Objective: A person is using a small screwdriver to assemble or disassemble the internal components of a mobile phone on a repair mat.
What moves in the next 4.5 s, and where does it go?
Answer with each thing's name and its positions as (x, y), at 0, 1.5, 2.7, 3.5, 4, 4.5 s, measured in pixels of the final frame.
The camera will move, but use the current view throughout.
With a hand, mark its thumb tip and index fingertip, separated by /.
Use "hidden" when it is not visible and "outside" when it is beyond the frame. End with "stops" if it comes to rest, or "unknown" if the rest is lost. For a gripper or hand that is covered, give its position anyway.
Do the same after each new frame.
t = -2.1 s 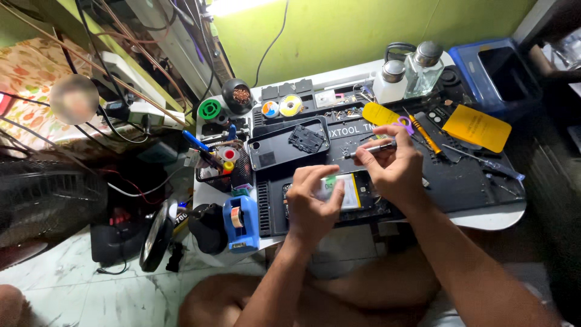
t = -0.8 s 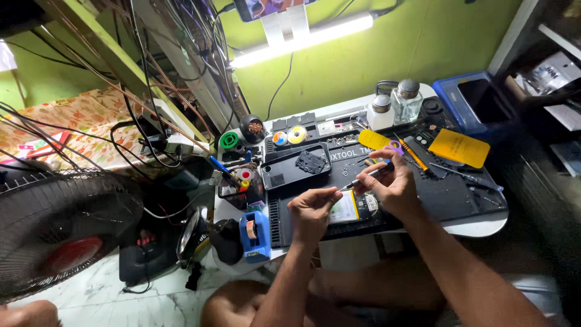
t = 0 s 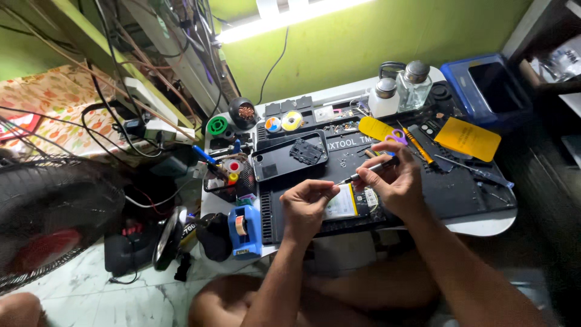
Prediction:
small silver and black precision screwdriver: (369, 170) (393, 157) (366, 177) (355, 176) (358, 175) (361, 176)
left hand: (341, 189)/(335, 183) (357, 204)/(350, 185) (349, 206)/(348, 187) (349, 208)/(347, 194) (350, 207)/(351, 196) (343, 194)/(337, 198)
right hand: (363, 171)/(374, 149) (382, 164)/(408, 128) (357, 183)/(358, 155) (354, 183)/(350, 173) (350, 185)/(343, 173) (349, 181)/(350, 170)

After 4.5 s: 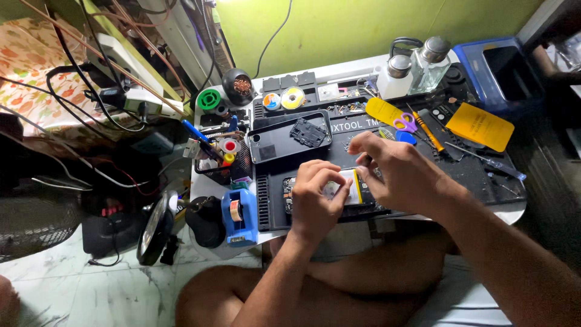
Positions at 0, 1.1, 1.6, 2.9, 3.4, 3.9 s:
small silver and black precision screwdriver: (370, 163) (371, 159) (364, 163) (357, 165) (358, 164) hidden
left hand: (350, 182)/(343, 186) (336, 181)/(339, 180) (337, 181)/(341, 177) (337, 179)/(341, 181) (339, 182)/(344, 182) (344, 182)/(346, 182)
right hand: (357, 168)/(359, 156) (361, 170)/(353, 155) (357, 170)/(358, 158) (356, 176)/(352, 166) (359, 171)/(359, 166) (356, 172)/(358, 173)

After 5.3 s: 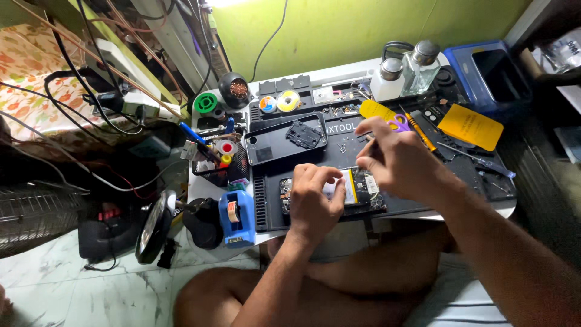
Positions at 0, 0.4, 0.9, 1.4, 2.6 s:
small silver and black precision screwdriver: (368, 150) (394, 143) (396, 140) (412, 139) (387, 152)
left hand: (340, 182)/(340, 180) (342, 178)/(340, 159) (356, 164)/(349, 141) (315, 180)/(316, 159) (303, 191)/(298, 184)
right hand: (358, 166)/(357, 146) (389, 134)/(417, 116) (389, 134)/(414, 118) (402, 135)/(440, 114) (377, 147)/(384, 123)

